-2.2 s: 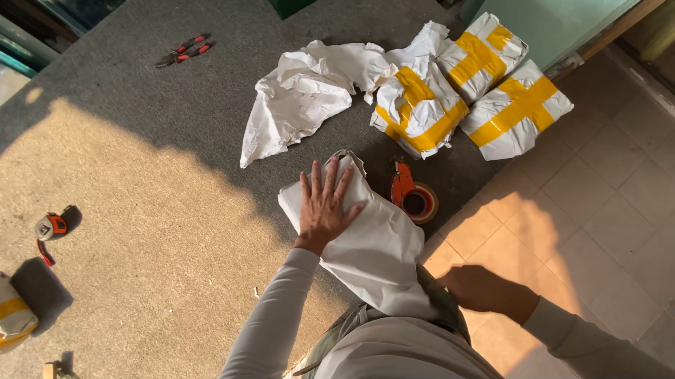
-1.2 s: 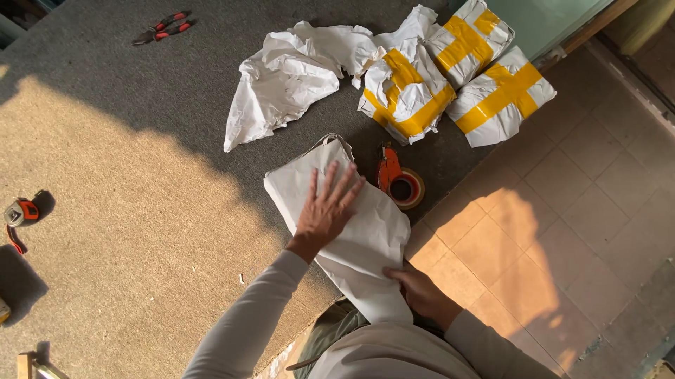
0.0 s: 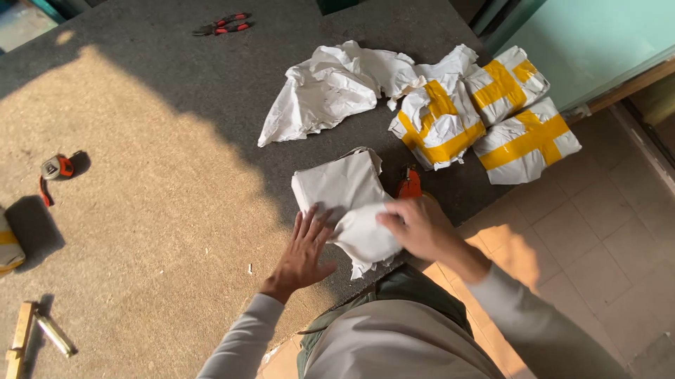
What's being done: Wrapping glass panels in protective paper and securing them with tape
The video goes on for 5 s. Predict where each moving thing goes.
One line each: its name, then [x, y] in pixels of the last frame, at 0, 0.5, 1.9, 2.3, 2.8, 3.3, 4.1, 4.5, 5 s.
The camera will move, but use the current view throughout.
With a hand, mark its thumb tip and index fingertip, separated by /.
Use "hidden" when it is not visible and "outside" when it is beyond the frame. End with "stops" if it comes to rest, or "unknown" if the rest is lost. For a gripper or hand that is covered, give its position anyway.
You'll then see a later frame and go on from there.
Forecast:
white paper-wrapped bundle of glass panels: [343, 205] [340, 198] [342, 195] [343, 189] [339, 188] [333, 186] [340, 186] [356, 188] [351, 192]
left hand: [338, 259]/[339, 222] [333, 203]/[332, 202] [333, 225]/[337, 225] [339, 211]/[274, 188] [329, 195]/[309, 189] [315, 174]/[315, 162] [355, 203]/[329, 148] [352, 201]/[331, 149] [345, 200]/[332, 160]
right hand: [374, 213]/[396, 233] [407, 200]/[399, 179] [385, 206]/[374, 194] [377, 204]/[372, 180] [353, 204]/[336, 198] [350, 204]/[329, 169] [346, 212]/[333, 165] [384, 169]/[393, 150] [404, 208]/[413, 213]

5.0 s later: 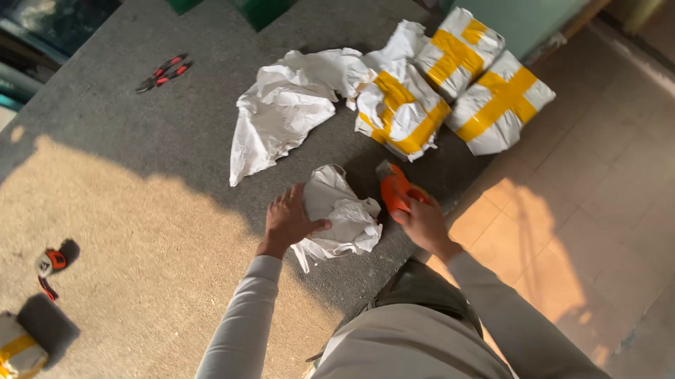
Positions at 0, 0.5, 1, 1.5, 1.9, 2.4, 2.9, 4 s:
white paper-wrapped bundle of glass panels: [332, 214] [317, 230] [319, 222] [328, 217] [328, 218] [325, 207] [308, 183] [294, 180]
orange tape dispenser with yellow tape: [400, 192] [328, 197] [334, 211] [392, 287] [371, 276] [369, 262] [352, 211] [329, 171]
left hand: [328, 224]/[305, 186] [324, 226]/[282, 181] [324, 226]/[301, 193] [330, 226]/[305, 189] [328, 224]/[308, 188] [346, 240]/[320, 185] [316, 203]/[293, 150] [323, 206]/[331, 206]
right hand: [391, 211]/[403, 212] [322, 191]/[325, 194] [319, 211]/[335, 213] [390, 291]/[396, 318] [364, 276]/[388, 294] [368, 263]/[382, 283] [340, 205]/[366, 225] [284, 157]/[322, 153]

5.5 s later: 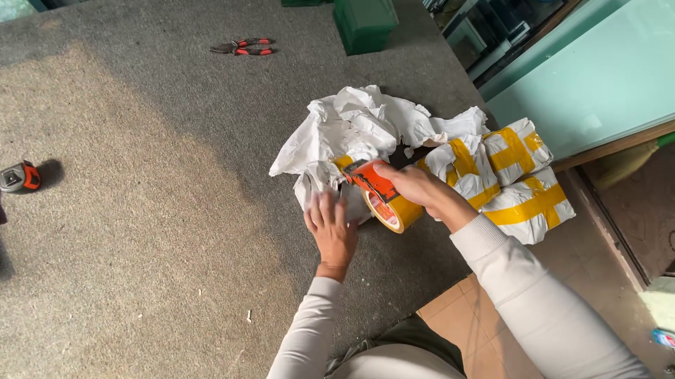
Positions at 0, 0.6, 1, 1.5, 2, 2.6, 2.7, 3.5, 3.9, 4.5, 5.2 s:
white paper-wrapped bundle of glass panels: [332, 187] [334, 176] [347, 181] [354, 185] [353, 170] [340, 139] [335, 135] [334, 132] [317, 104] [300, 86] [296, 73]
orange tape dispenser with yellow tape: [383, 192] [370, 207] [383, 256] [376, 243] [379, 223] [370, 171] [368, 171] [360, 189] [347, 152] [330, 96] [332, 143]
left hand: [355, 220]/[347, 200] [347, 203]/[331, 167] [348, 207]/[336, 173] [367, 230]/[363, 159] [358, 201]/[362, 140] [331, 162]/[339, 110] [338, 176]/[343, 119] [331, 165]/[339, 114] [312, 129]/[318, 83] [296, 128]/[298, 76] [288, 107]/[287, 56]
right hand: [356, 167]/[377, 188] [370, 206]/[386, 233] [384, 251]/[395, 278] [368, 235]/[382, 254] [380, 221]/[391, 246] [373, 166]/[380, 192] [372, 166]/[381, 192] [357, 186]/[369, 211] [343, 147]/[358, 173] [313, 69]/[336, 102] [325, 129]/[346, 158]

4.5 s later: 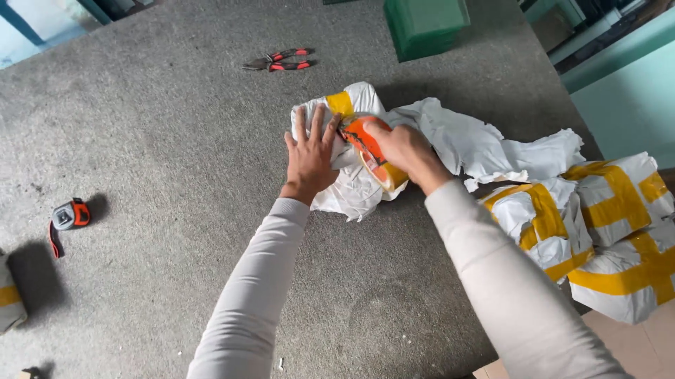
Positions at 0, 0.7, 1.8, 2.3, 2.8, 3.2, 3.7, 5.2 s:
white paper-wrapped bundle of glass panels: [337, 126] [335, 105] [332, 102] [325, 88] [319, 80] [315, 86] [320, 82] [335, 76]
orange tape dispenser with yellow tape: [373, 153] [375, 192] [367, 171] [365, 122] [354, 89] [345, 86] [355, 76] [365, 122]
left hand: [333, 174]/[336, 115] [324, 146]/[324, 86] [320, 151]/[350, 122] [324, 127]/[328, 54] [329, 120]/[322, 51] [286, 142]/[313, 143] [349, 122]/[341, 118] [331, 34]/[310, 42]
right hand: [352, 129]/[381, 153] [366, 180]/[390, 205] [355, 150]/[382, 175] [350, 87]/[382, 112] [339, 52]/[351, 83] [316, 55]/[348, 78] [322, 49]/[356, 64] [341, 117]/[337, 118]

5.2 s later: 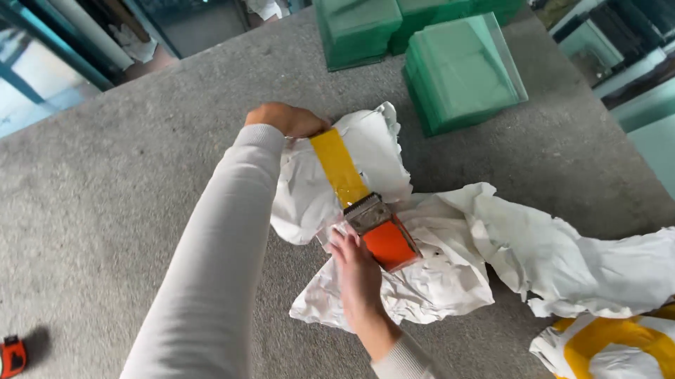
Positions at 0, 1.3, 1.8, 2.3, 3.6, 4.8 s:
white paper-wrapped bundle of glass panels: [340, 174] outside outside outside outside outside
orange tape dispenser with yellow tape: [384, 236] hidden outside outside outside outside
left hand: [333, 123]/[306, 128] outside unknown

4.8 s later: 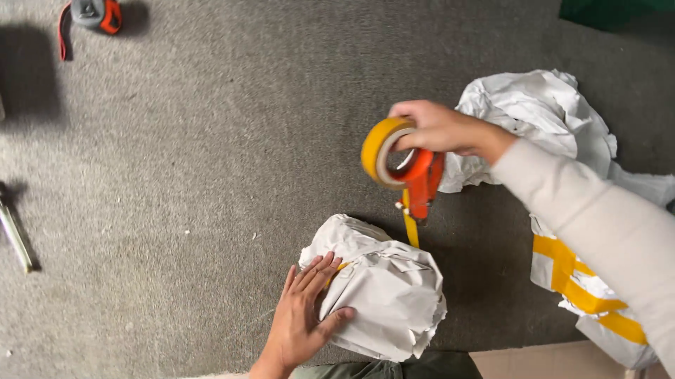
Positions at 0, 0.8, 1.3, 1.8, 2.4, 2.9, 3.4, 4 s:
white paper-wrapped bundle of glass panels: [374, 290] [381, 274] [381, 274] [381, 274] [368, 266] [364, 285] [367, 284] [368, 275]
orange tape dispenser with yellow tape: [404, 166] [257, 318] [273, 325] [307, 343] outside outside [582, 351] [571, 332]
left hand: [354, 311]/[341, 260] outside/[326, 378] [264, 328]/[262, 293] outside [442, 354]/[416, 334] [437, 375]/[412, 360] [441, 369]/[417, 357] [452, 374]/[437, 350]
right hand: [398, 148]/[391, 134] [225, 337]/[219, 348] outside [276, 363]/[303, 355] outside outside [547, 344]/[564, 358] [424, 335]/[437, 300]

